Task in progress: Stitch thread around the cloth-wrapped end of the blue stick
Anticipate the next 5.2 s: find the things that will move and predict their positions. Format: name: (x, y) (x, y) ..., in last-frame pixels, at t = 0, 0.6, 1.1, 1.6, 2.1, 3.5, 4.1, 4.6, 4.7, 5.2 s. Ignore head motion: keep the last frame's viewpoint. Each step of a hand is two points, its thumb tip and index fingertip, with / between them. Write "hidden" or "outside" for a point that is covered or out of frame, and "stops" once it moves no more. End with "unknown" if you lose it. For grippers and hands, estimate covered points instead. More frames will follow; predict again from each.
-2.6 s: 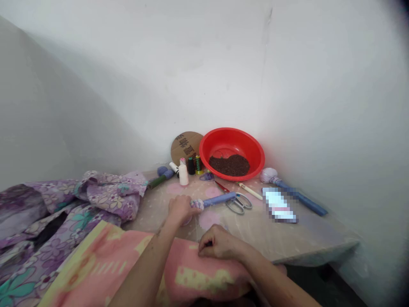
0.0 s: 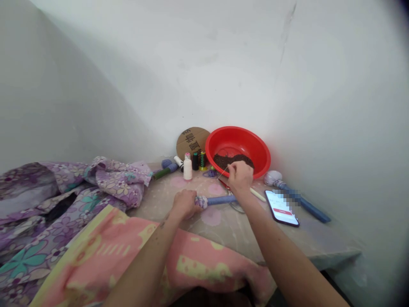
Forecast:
blue stick with floral cloth head: (210, 201) (209, 201) (207, 203) (209, 203) (207, 205) (210, 204) (210, 203) (207, 191) (207, 192) (212, 195)
sewing needle with thread: (229, 165) (211, 189) (204, 195) (208, 191) (203, 197) (211, 179) (212, 173) (212, 180) (211, 183) (225, 171)
left hand: (202, 208)/(195, 200) (202, 208)/(195, 200) (202, 208)/(195, 200) (202, 208)/(195, 200) (201, 209)/(195, 201) (204, 199)/(203, 197) (204, 196)/(202, 198) (200, 198)/(197, 194) (202, 196)/(200, 192) (200, 166)/(204, 170)
right hand: (231, 166)/(230, 168) (212, 189)/(210, 189) (205, 194)/(206, 196) (209, 193)/(205, 190) (205, 197)/(204, 199) (212, 179)/(212, 182) (214, 175)/(214, 177) (213, 181)/(212, 184) (212, 184)/(212, 187) (229, 173)/(226, 175)

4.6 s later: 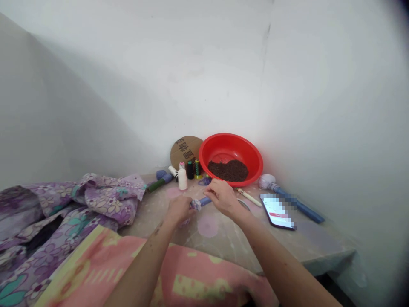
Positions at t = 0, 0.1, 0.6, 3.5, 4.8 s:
sewing needle with thread: (205, 191) (204, 194) (217, 181) (199, 219) (203, 212)
left hand: (195, 210)/(192, 205) (198, 208)/(196, 204) (192, 179)/(196, 182) unknown
right hand: (206, 192)/(206, 195) (205, 195)/(206, 198) (221, 182)/(219, 185) (199, 221)/(197, 224) (208, 215)/(204, 216)

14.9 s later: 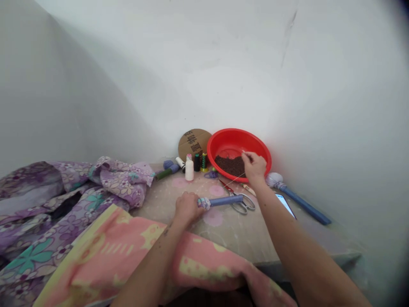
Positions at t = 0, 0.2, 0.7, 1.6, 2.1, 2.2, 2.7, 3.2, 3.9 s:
sewing needle with thread: (243, 153) (214, 184) (216, 179) (204, 199) (225, 173) (228, 170) (231, 167) (238, 162) (238, 160)
left hand: (205, 208)/(197, 204) (205, 208)/(198, 203) (205, 209)/(198, 204) (205, 209)/(198, 203) (205, 209)/(198, 203) (205, 209)/(199, 203) (205, 210)/(199, 204) (205, 210)/(200, 203) (209, 200)/(209, 199)
right hand: (241, 156)/(240, 157) (217, 185)/(215, 185) (217, 180)/(217, 182) (206, 201)/(205, 200) (226, 173)/(226, 176) (229, 170)/(230, 173) (233, 167)/(233, 170) (241, 162)/(241, 165) (240, 161)/(241, 166)

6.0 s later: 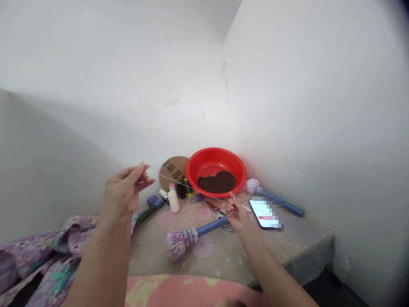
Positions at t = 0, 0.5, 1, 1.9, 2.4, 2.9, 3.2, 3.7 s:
sewing needle with thread: (229, 200) (226, 202) (224, 205) (199, 215) (199, 218) stops
left hand: (147, 166)/(147, 168) (163, 178)/(161, 177) (197, 231)/(212, 229) (186, 241)/(186, 247) (165, 215)/(162, 222) (169, 212)/(165, 220) (181, 212)/(180, 219) (187, 221)/(183, 225)

